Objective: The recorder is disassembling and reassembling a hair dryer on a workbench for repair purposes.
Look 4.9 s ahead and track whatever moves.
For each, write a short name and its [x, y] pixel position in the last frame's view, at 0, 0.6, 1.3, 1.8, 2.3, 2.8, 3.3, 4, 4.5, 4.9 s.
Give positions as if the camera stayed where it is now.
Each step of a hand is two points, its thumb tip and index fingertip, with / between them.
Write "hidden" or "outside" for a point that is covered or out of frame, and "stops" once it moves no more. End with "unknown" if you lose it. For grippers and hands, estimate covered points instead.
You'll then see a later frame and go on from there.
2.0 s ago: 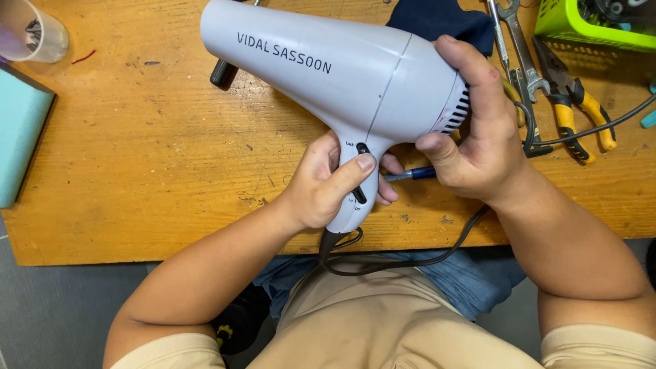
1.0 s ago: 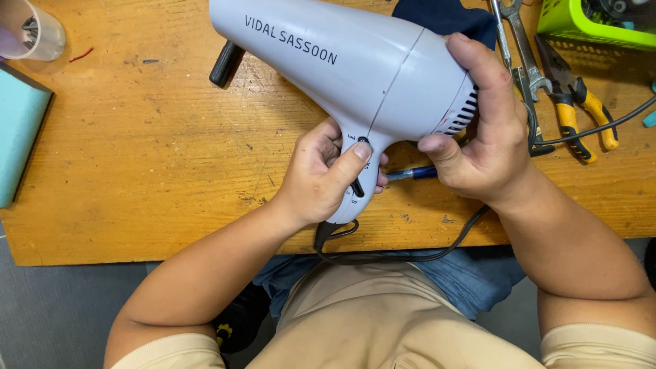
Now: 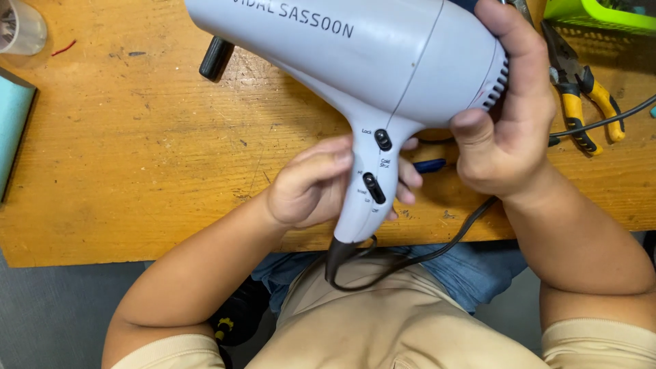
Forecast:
pale lavender hair dryer: [375, 53] [354, 90] [353, 85] [355, 86] [357, 87] [371, 72] [366, 73] [375, 80] [369, 79] [366, 77]
left hand: [351, 156]/[410, 144] [351, 193]/[396, 184] [365, 177]/[403, 162] [370, 179]/[404, 178] [388, 171]/[395, 156] [306, 130]/[333, 84] [303, 133]/[321, 77] [314, 145]/[332, 82] [307, 142]/[314, 80] [301, 139]/[305, 77]
right hand: [469, 119]/[496, 11] [449, 141]/[475, 29] [394, 161]/[397, 165] [390, 161]/[393, 163] [400, 150]/[397, 140] [413, 128]/[413, 116] [414, 136]/[406, 119] [415, 135]/[406, 124] [413, 137]/[396, 124] [413, 137]/[399, 123]

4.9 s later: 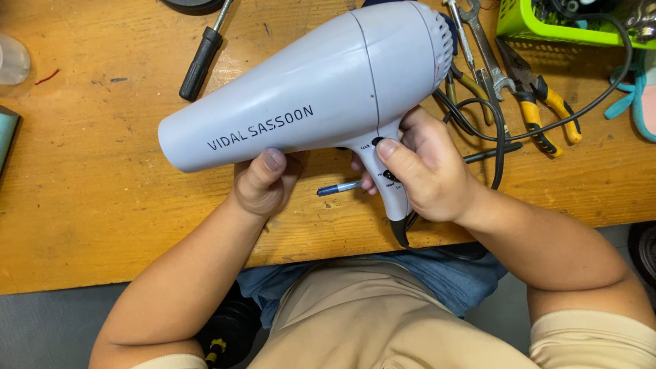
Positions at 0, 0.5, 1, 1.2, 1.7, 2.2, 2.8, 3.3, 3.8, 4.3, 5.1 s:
pale lavender hair dryer: [335, 93] [342, 99] [339, 96] [339, 97] [341, 95] [348, 82] [347, 79] [337, 78] [346, 84] [329, 88] [348, 125]
left hand: [278, 153]/[280, 95] [283, 164]/[287, 102] [280, 158]/[296, 102] [280, 158]/[301, 104] [283, 159]/[286, 104] [280, 165]/[271, 110] [277, 157]/[265, 102] [268, 154]/[267, 102] [274, 163]/[267, 107] [269, 138]/[317, 99] [348, 195]/[378, 201]
right hand: [380, 146]/[369, 134] [381, 147]/[373, 138] [383, 149]/[375, 140] [382, 151]/[365, 148] [380, 146]/[369, 141] [391, 137]/[369, 144] [385, 135]/[365, 146] [394, 137]/[364, 133] [388, 137]/[369, 147] [398, 129]/[352, 150] [356, 180]/[356, 204]

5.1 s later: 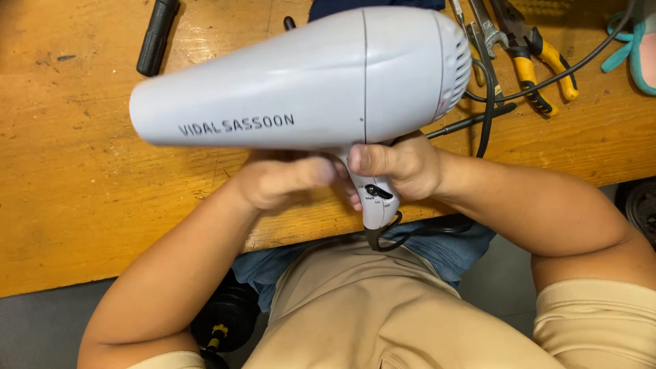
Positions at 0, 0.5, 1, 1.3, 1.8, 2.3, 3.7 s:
pale lavender hair dryer: [330, 94] [326, 135] [312, 161] [303, 161] [314, 152] [306, 176] [325, 73]
left hand: [333, 172]/[367, 177] outside/[296, 305] [321, 203]/[359, 90] [314, 207]/[336, 89] [283, 216]/[258, 104] [201, 180]/[229, 166] [324, 162]/[365, 170]
right hand: [342, 155]/[343, 182] [372, 197]/[339, 200] [343, 157]/[349, 203] [353, 145]/[334, 190] [369, 144]/[359, 69] [343, 201]/[338, 118] [392, 97]/[396, 22]

